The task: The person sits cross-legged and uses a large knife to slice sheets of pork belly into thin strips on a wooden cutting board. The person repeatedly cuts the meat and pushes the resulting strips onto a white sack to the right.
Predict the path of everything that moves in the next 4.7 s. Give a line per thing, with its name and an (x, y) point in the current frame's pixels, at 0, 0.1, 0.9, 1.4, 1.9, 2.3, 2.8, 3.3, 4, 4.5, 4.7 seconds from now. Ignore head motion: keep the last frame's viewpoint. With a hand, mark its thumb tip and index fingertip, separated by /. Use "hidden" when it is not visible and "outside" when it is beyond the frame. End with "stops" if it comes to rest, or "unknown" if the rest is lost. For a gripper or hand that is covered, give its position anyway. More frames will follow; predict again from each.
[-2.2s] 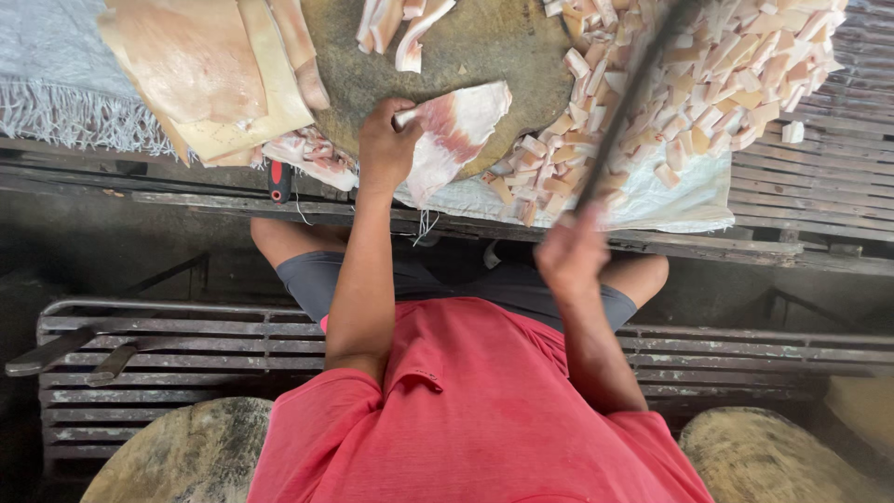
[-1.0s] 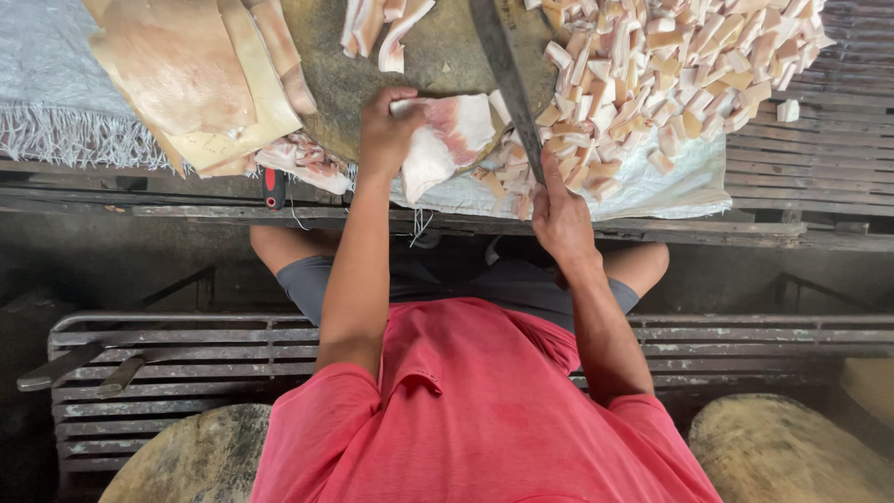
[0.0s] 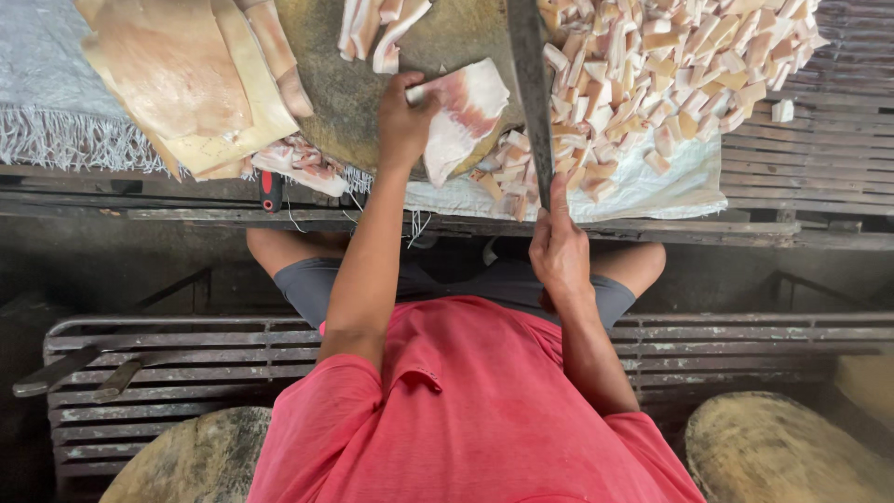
large knife: (534, 101) (511, 105) (512, 112) (510, 98) (493, 108) (494, 99) (739, 133) (469, 93) (479, 125) (441, 126) (440, 130)
small pork belly piece with red streak: (461, 115) (458, 118) (457, 120) (456, 118) (447, 122) (460, 118) (462, 114) (464, 129) (436, 127) (428, 139) (426, 139)
left hand: (440, 93)/(421, 75) (444, 102)/(420, 80) (434, 110)/(420, 88) (426, 110)/(415, 89) (421, 108)/(411, 91) (433, 109)/(417, 87) (428, 112)/(415, 91) (465, 122)/(449, 96) (410, 113)/(401, 91) (406, 124)/(397, 107) (404, 126)/(392, 108)
right hand: (542, 219)/(565, 175) (533, 217)/(546, 176) (533, 225)/(544, 185) (534, 215)/(548, 170) (525, 221)/(533, 180) (521, 218)/(533, 176) (615, 231)/(681, 216) (506, 193)/(511, 147) (514, 210)/(520, 169) (506, 222)/(501, 185) (505, 216)/(499, 182)

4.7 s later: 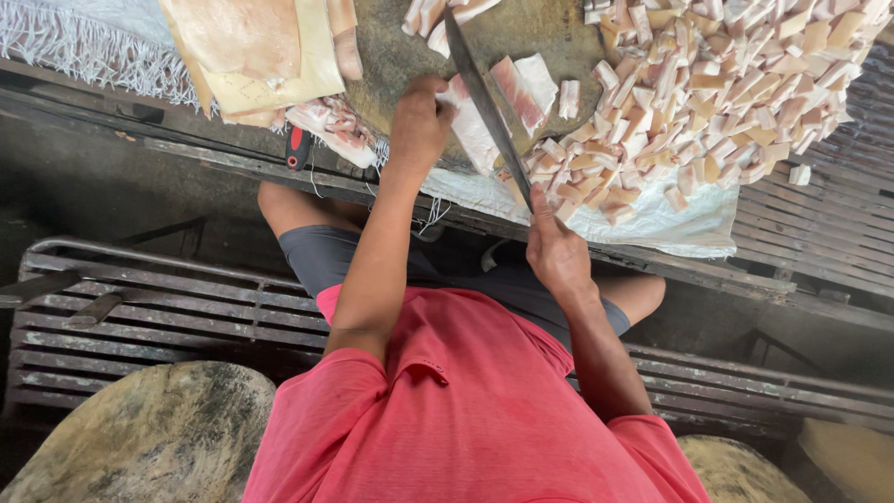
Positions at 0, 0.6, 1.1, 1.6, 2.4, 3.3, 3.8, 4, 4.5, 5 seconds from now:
large knife: (492, 119) (488, 113) (494, 126) (498, 98) (576, 111) (533, 130) (508, 128) (530, 123) (582, 108) (656, 122)
small pork belly piece with red streak: (469, 126) (471, 127) (475, 136) (447, 117) outside hidden hidden hidden hidden hidden
bunch of pork belly strips: (437, 18) (437, 18) (437, 18) (437, 18) outside (494, 83) (463, 110) (457, 103) outside hidden
left hand: (450, 108)/(442, 87) (456, 117)/(431, 86) (481, 112)/(469, 93) (447, 105)/(434, 95) outside (499, 102)/(434, 45) (475, 111)/(443, 82) (445, 107)/(454, 86) outside (582, 108)/(579, 65)
right hand: (536, 218)/(541, 182) (527, 237)/(529, 193) (523, 225)/(536, 179) (524, 193)/(536, 147) (572, 228)/(593, 188) (552, 238)/(565, 197) (538, 258)/(550, 217) (540, 251)/(562, 209) (564, 212)/(591, 173) (603, 227)/(641, 197)

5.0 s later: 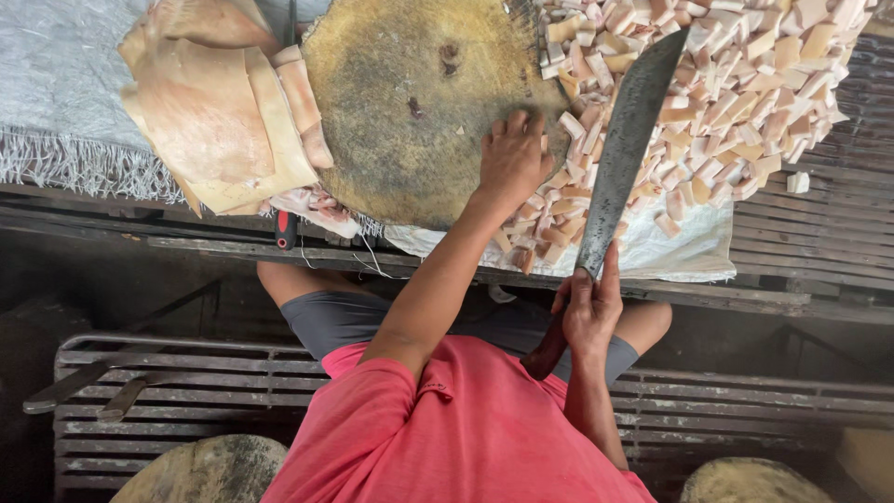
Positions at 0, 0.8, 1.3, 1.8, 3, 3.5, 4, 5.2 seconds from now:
large knife: (619, 168) (527, 142) (461, 157) (502, 158) (462, 161) (687, 252) (466, 156) (460, 165)
pinkish pork belly slab: (203, 115) (203, 115) (209, 119) (216, 78) (411, 175) stops
left hand: (548, 157)/(539, 117) (376, 71)/(293, 37) (207, 129)/(188, 131) (251, 68)/(230, 47) (392, 202)/(336, 165) (392, 203)/(346, 168) (400, 194)/(370, 162) (409, 191)/(390, 171)
right hand: (582, 274)/(616, 241) (522, 256)/(543, 212) (480, 257)/(490, 215) (504, 267)/(524, 228) (495, 265)/(499, 229) (575, 276)/(626, 255) (511, 258)/(513, 218) (503, 269)/(506, 231)

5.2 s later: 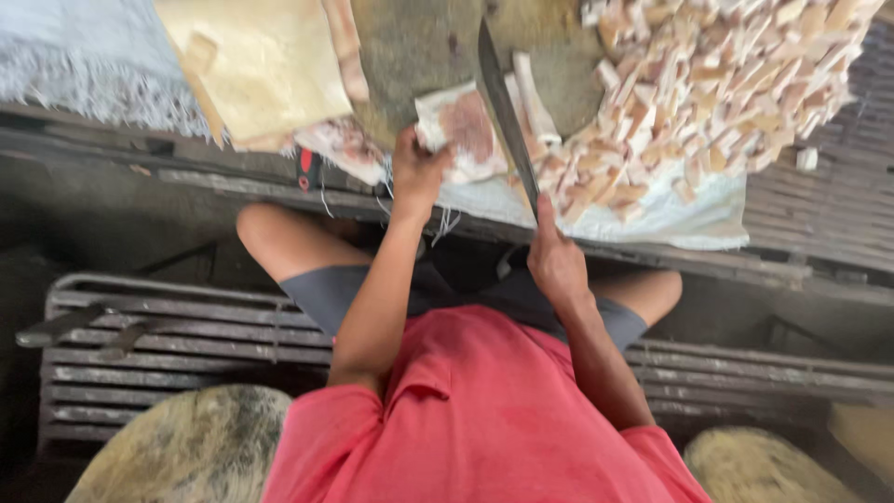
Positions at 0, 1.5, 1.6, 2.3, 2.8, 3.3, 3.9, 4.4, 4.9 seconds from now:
large knife: (508, 123) (498, 119) (509, 107) (596, 105) (484, 125) (601, 97) (530, 133) (554, 120) (579, 94)
pinkish pork belly slab: (461, 131) (461, 140) (464, 133) (473, 120) (470, 128) (494, 102) (497, 104) (461, 106) outside
left hand: (453, 148)/(433, 126) (435, 132)/(428, 113) (440, 128)/(434, 109) (444, 117)/(430, 102) (474, 132)/(452, 97) (514, 120)/(453, 78) (524, 96)/(435, 80) (466, 106)/(462, 90) outside
right hand: (543, 233)/(551, 192) (536, 229)/(540, 185) (537, 223)/(546, 180) (593, 225)/(620, 182) (518, 227)/(526, 182) (615, 210)/(629, 167) (568, 234)/(574, 196) (565, 237)/(584, 193) (575, 200)/(597, 159)

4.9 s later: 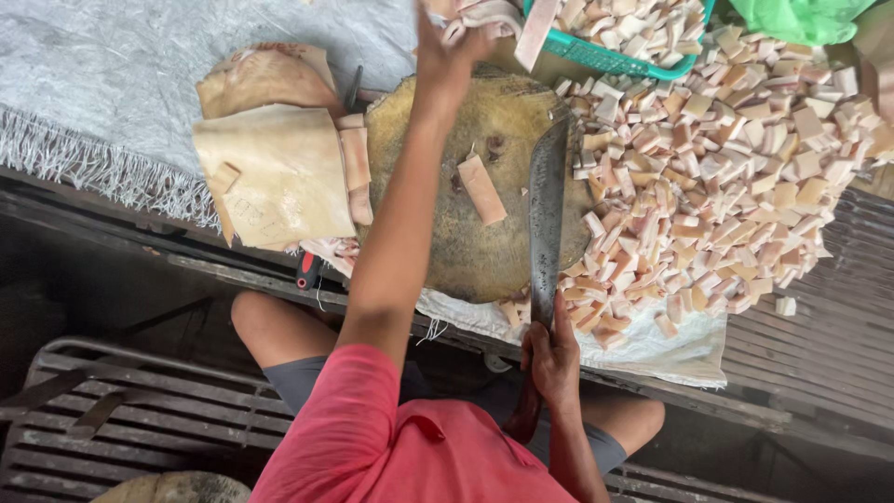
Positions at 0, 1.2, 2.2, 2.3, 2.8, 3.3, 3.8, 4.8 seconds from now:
large knife: (545, 231) (528, 232) (509, 248) (524, 253) (545, 260) (524, 266) (529, 259) (610, 264)
pale pork skin sheet: (277, 175) (278, 163) (280, 168) (319, 148) (465, 225) (436, 233) (433, 226) (464, 211)
left hand: (489, 40)/(423, 2) (315, 167)/(212, 163) (271, 161)/(258, 140) (335, 164)/(328, 141) (459, 273)/(449, 256) (383, 186)/(374, 184) (404, 235)/(330, 207) (452, 258)/(434, 242)
right hand: (537, 326)/(560, 289) (523, 323)/(544, 284) (503, 327)/(523, 290) (514, 334)/(536, 299) (537, 363)/(559, 328) (526, 363)/(544, 327) (539, 358)/(554, 324) (586, 377)/(618, 351)

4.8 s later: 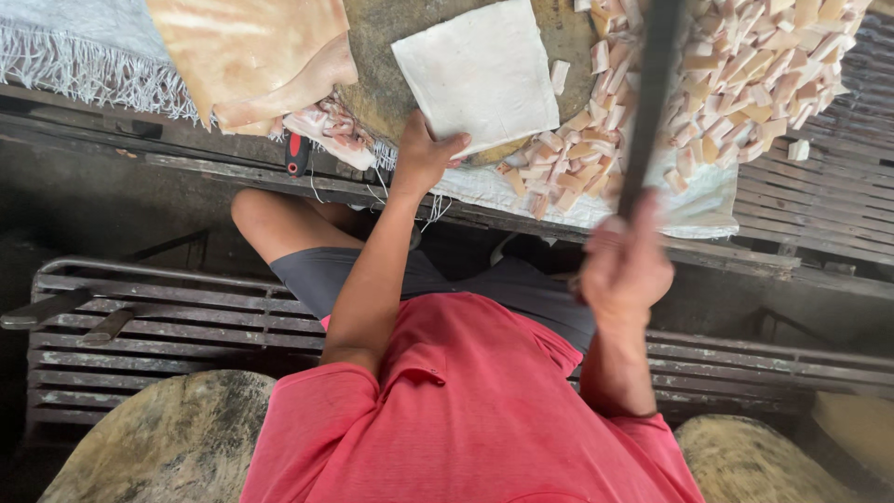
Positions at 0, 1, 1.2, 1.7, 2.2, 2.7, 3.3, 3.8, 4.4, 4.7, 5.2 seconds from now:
large knife: (650, 105) (496, 113) (567, 95) (499, 119) (549, 109) (498, 110) (496, 114) (537, 98) (498, 112) (575, 98) (465, 115)
pale pork skin sheet: (476, 78) (475, 117) (471, 115) (438, 135) (453, 111) (449, 128) (460, 125) (453, 120) (446, 124) (459, 119) (443, 122)
white rectangular pork skin piece: hidden hidden hidden (531, 107) (550, 85) stops
left hand: (466, 135)/(444, 121) (459, 184)/(451, 162) (456, 182)/(448, 163) (430, 175)/(428, 153) (408, 117)/(410, 110) (418, 131)/(407, 106) (425, 134)/(406, 106) (435, 128)/(412, 105) (427, 120)/(419, 100) (441, 123)/(420, 109) (438, 128)/(404, 92)
right hand: (618, 237)/(657, 199) (528, 222)/(535, 180) (574, 222)/(604, 180) (528, 215)/(537, 176) (557, 217)/(575, 172) (530, 217)/(539, 178) (534, 223)/(543, 181) (552, 213)/(571, 169) (533, 218)/(541, 171) (570, 213)/(598, 166) (510, 235)/(513, 187)

